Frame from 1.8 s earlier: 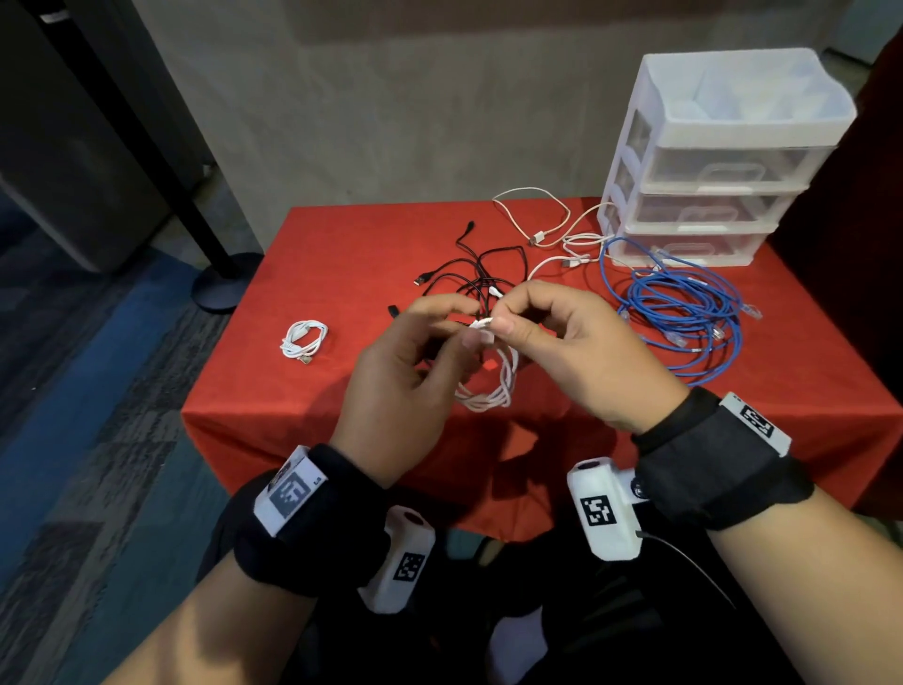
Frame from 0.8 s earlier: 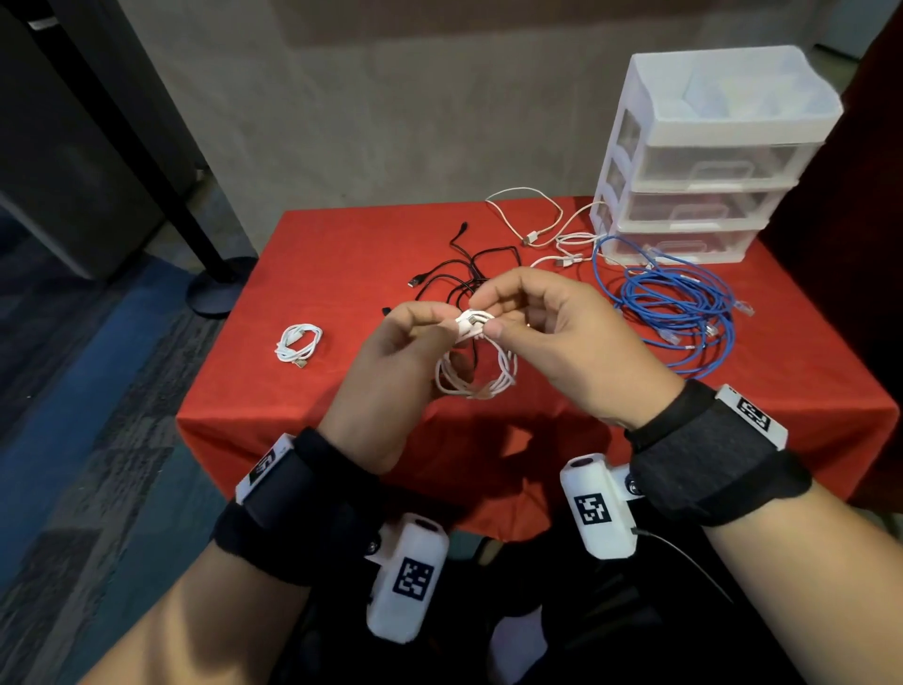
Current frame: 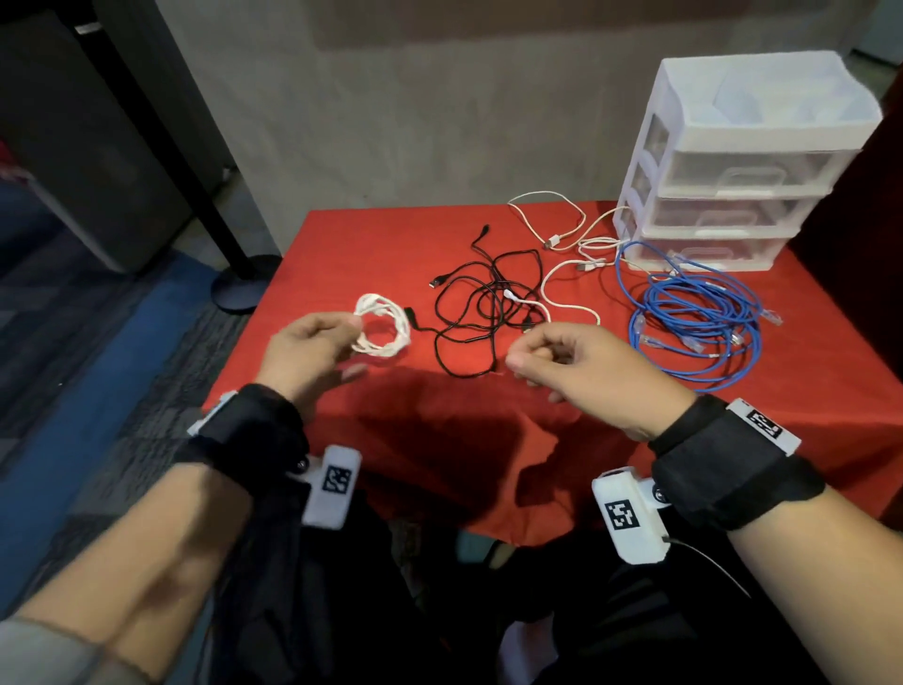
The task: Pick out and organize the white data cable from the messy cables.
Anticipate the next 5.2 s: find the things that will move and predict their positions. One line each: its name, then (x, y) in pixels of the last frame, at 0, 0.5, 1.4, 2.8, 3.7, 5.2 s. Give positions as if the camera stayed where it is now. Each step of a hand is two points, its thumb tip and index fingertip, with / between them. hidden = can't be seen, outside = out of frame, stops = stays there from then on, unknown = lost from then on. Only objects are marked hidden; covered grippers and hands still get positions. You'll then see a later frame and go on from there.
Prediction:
thin white data cable: (381, 325) (323, 301) stops
thick white data cable: (562, 275) (562, 275) (560, 257) (500, 300) (502, 385) (509, 367)
left hand: (362, 325)/(361, 322) (302, 308)/(306, 304) (470, 302)/(479, 274) (469, 330)/(447, 362) (482, 308)/(503, 343) (474, 347)/(480, 361)
right hand: (506, 361)/(510, 360) (518, 378)/(510, 351) (575, 312)/(583, 310) (518, 301)/(517, 318) (495, 350)/(479, 291) (518, 358)/(532, 353)

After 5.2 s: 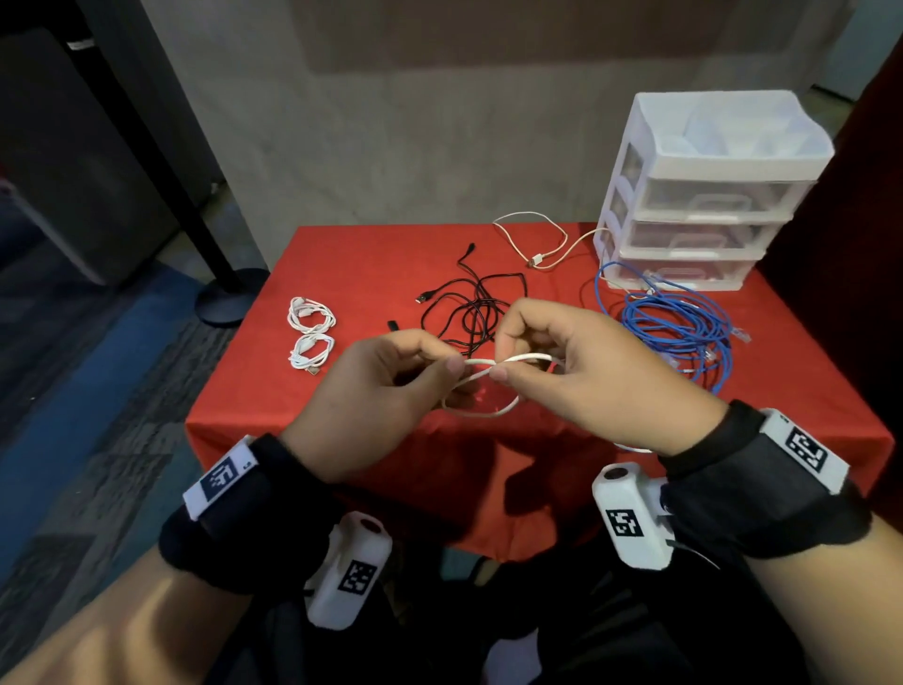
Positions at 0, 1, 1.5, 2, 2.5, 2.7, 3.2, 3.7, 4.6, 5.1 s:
thick white data cable: (491, 381) (500, 382) (492, 383) (501, 382) (436, 363) (431, 365) (464, 328) (419, 363) (460, 369) (475, 363)
left hand: (457, 362)/(463, 376) (469, 373)/(463, 378) (471, 347)/(488, 381) (476, 356)/(508, 365) (386, 279)/(402, 291) (405, 308)/(420, 328) (439, 319)/(458, 354) (417, 316)/(420, 303) (428, 330)/(450, 359) (440, 337)/(462, 362)
right hand: (499, 373)/(512, 368) (474, 359)/(488, 350) (497, 345)/(485, 342) (499, 332)/(500, 327) (470, 414)/(458, 423) (478, 393)/(501, 411) (510, 312)/(498, 323) (462, 453)/(460, 476) (519, 394)/(507, 404) (527, 326)/(517, 331)

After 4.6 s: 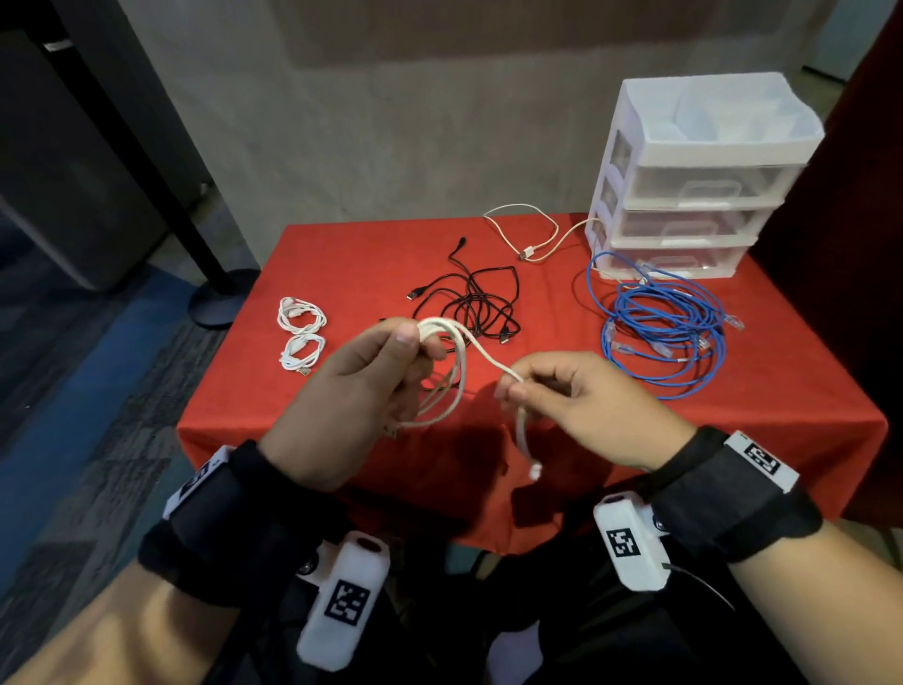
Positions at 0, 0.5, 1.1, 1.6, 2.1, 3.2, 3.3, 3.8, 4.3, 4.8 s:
thick white data cable: (449, 366) (463, 360) (463, 345) (399, 334) (450, 328) (467, 355) (468, 373) (453, 382) (464, 351) (456, 351)
left hand: (414, 327)/(437, 357) (427, 334)/(450, 359) (433, 329)/(462, 362) (342, 293)/(367, 312) (405, 303)/(431, 310) (432, 313)/(449, 355) (439, 315)/(457, 365) (416, 325)/(445, 378) (423, 318)/(441, 353) (422, 324)/(433, 341)
right hand: (510, 389)/(498, 399) (516, 320)/(506, 325) (443, 373)/(434, 328) (502, 358)/(509, 366) (510, 345)/(507, 349) (457, 329)/(444, 291) (456, 331)/(451, 324) (484, 319)/(475, 322) (450, 369)/(446, 337) (475, 338)/(463, 314)

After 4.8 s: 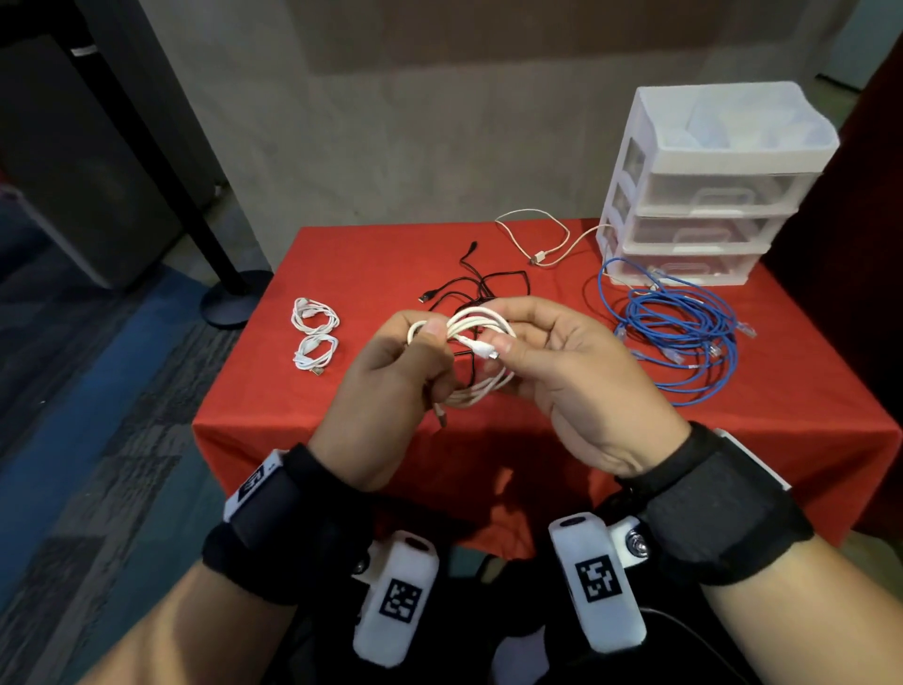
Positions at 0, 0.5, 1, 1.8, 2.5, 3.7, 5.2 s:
thick white data cable: (471, 353) (468, 372) (487, 379) (481, 373) (473, 358) (481, 381) (463, 387)
left hand: (439, 326)/(449, 343) (447, 339)/(468, 366) (463, 344)/(473, 370) (463, 340)/(469, 349) (446, 326)/(458, 359) (462, 332)/(479, 335) (436, 318)/(462, 327)
right hand: (490, 340)/(478, 316) (471, 369)/(467, 358) (507, 314)/(518, 307) (504, 358)/(482, 329) (489, 358)/(494, 357) (504, 327)/(501, 333) (479, 332)/(483, 348)

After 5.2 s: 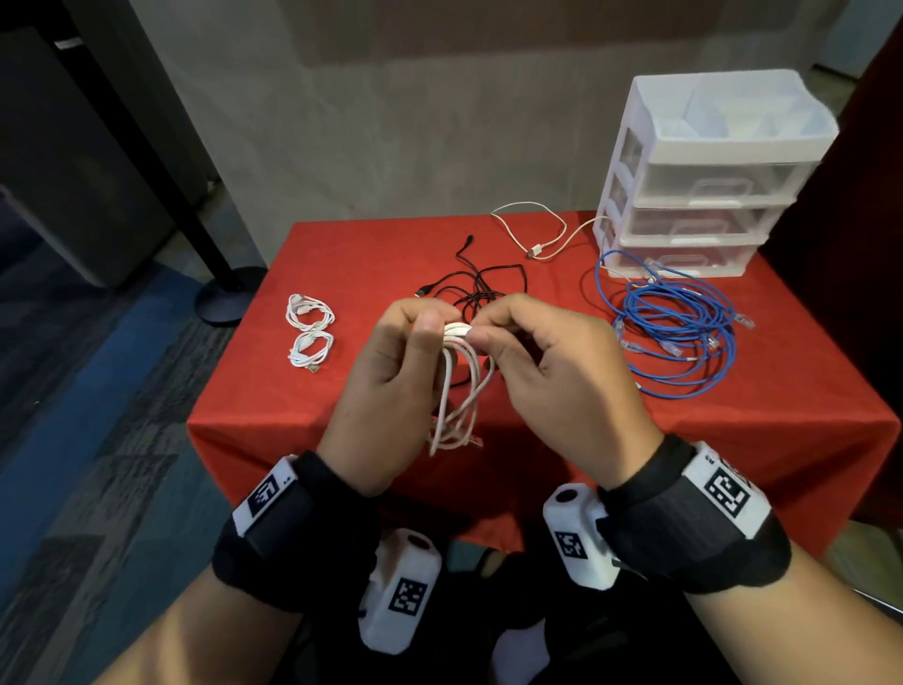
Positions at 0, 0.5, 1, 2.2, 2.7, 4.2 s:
thick white data cable: (460, 383) (462, 394) (468, 395) (457, 372) (444, 382) (321, 339)
left hand: (431, 312)/(459, 322) (431, 326)/(446, 349) (446, 319)/(455, 344) (437, 333)/(448, 349) (423, 351)/(436, 347) (304, 326)/(315, 331)
right hand: (476, 326)/(480, 343) (477, 354)/(462, 347) (472, 371)/(462, 359) (502, 319)/(473, 328) (460, 380)/(458, 367) (524, 401)/(534, 404)

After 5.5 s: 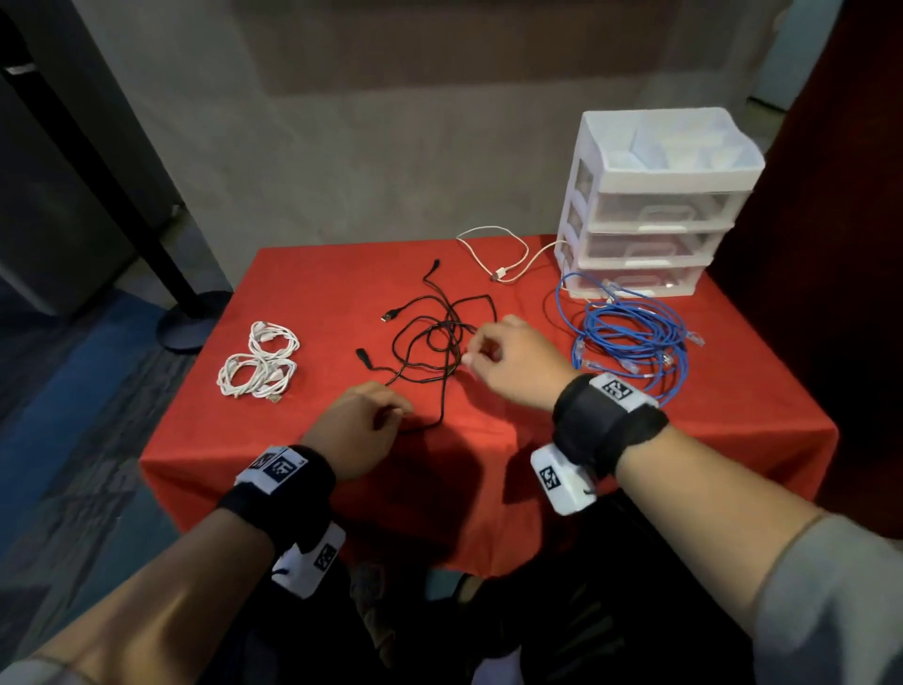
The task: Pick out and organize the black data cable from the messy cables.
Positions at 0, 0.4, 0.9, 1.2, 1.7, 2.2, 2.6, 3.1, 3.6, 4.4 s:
off-white data cable: (504, 254) (497, 250) (462, 186) (430, 237) (422, 231) (509, 169) (435, 307) (416, 369) (447, 334) (458, 369)
left hand: (396, 415)/(411, 416) (447, 433)/(458, 417) (419, 289)/(398, 250) (403, 231)/(396, 197) (412, 216)/(416, 218) (353, 273)/(358, 301) (451, 311)/(460, 340) (349, 265)/(371, 298) (425, 344)/(446, 382) (432, 356)/(430, 330)
right hand: (466, 359)/(473, 359) (502, 273)/(533, 276) (499, 167)/(494, 172) (496, 168)/(491, 167) (433, 268)/(427, 240) (688, 132)/(655, 156) (448, 331)/(448, 340) (440, 415)/(433, 423) (449, 340)/(433, 333) (444, 319)/(448, 332)

